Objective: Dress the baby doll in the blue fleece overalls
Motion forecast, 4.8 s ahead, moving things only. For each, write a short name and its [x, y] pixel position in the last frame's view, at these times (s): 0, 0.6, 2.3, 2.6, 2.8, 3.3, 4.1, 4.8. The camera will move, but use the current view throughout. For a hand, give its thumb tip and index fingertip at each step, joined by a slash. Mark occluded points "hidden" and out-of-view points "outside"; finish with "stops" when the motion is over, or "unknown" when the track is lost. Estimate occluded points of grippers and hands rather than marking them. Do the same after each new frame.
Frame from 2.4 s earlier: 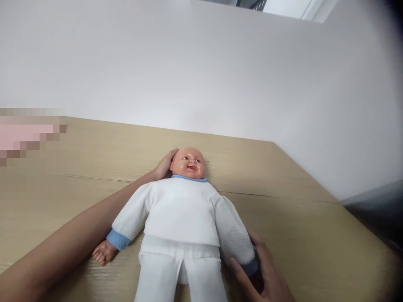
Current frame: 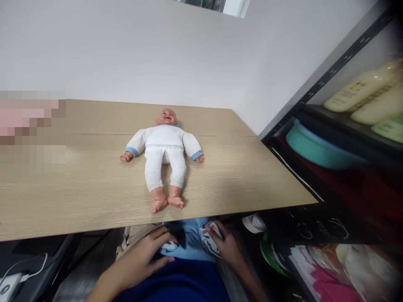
blue fleece overalls: [192, 239] [206, 264] [182, 204] [181, 208] [174, 211] [176, 220] [176, 207] [167, 199]
left hand: [172, 262]/[177, 249] [197, 229]/[199, 197] [168, 191]/[166, 171] [169, 179]/[175, 175] [173, 193]/[174, 189] [152, 216]/[168, 217] [150, 184]/[154, 197] [161, 205]/[161, 190]
right hand: [205, 225]/[205, 232] [194, 212]/[185, 195] [196, 181]/[194, 179] [181, 215]/[181, 197] [180, 204]/[170, 187] [200, 262]/[162, 212] [178, 191]/[167, 192] [162, 206]/[164, 189]

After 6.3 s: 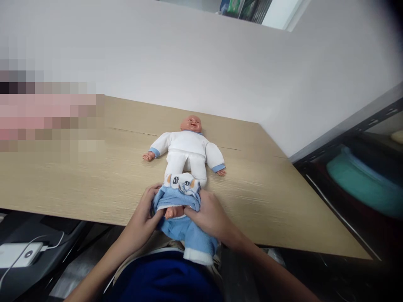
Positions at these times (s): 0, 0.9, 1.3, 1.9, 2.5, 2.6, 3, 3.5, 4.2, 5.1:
blue fleece overalls: [184, 214] [184, 192] [187, 198] [194, 193] [195, 188] [197, 187] [199, 179] [200, 178] [202, 188] [202, 211]
left hand: [164, 203]/[166, 192] [166, 171]/[165, 175] [188, 189]/[192, 173] [198, 176]/[203, 174] [197, 174]/[196, 178] [199, 171]/[197, 178] [193, 178]/[211, 172] [201, 165]/[207, 173] [211, 186]/[215, 183] [196, 204]/[202, 189]
right hand: [184, 206]/[182, 198] [196, 179]/[196, 177] [198, 197]/[198, 191] [215, 205]/[205, 205] [215, 200]/[197, 192] [217, 204]/[198, 196] [215, 170]/[207, 175] [220, 196]/[203, 184] unknown

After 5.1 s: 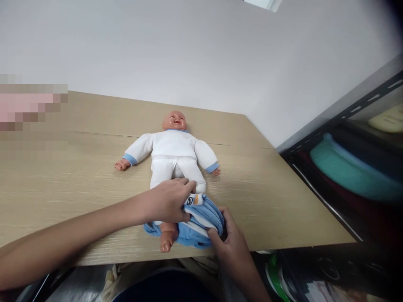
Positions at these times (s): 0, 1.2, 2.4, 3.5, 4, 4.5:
blue fleece overalls: [194, 223] [189, 213] [192, 200] [181, 182] [181, 179] [181, 177]
left hand: [187, 216]/[192, 197] [193, 210]/[203, 182] [188, 195]/[184, 182] [166, 156]/[167, 155] [165, 163]/[163, 161] [160, 147]/[161, 149]
right hand: [208, 224]/[209, 214] [205, 213]/[214, 200] [218, 180]/[216, 187] [193, 158]/[196, 161] unknown

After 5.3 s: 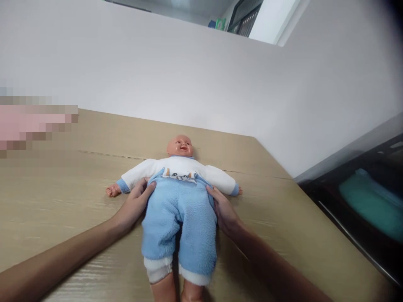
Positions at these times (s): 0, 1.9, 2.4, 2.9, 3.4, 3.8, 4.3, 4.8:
blue fleece overalls: [180, 213] [184, 206] [182, 206] [182, 208] [179, 210] [178, 208] stops
left hand: [157, 181]/[157, 185] [164, 179]/[169, 182] [167, 182]/[169, 182] [155, 168]/[163, 172] [153, 167]/[153, 172] [149, 172]/[149, 177] [151, 178]/[154, 181] [139, 187]/[142, 183]

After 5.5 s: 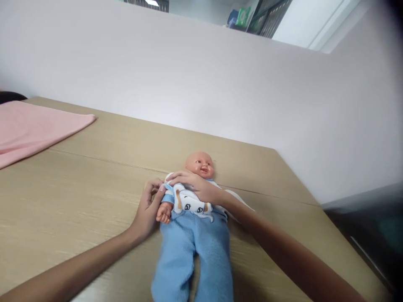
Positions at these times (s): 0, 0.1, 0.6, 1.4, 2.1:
right hand: [177, 190]/[169, 191] [178, 186]/[174, 190] [182, 178]/[186, 185] [195, 177]/[200, 182] [196, 185]/[201, 190]

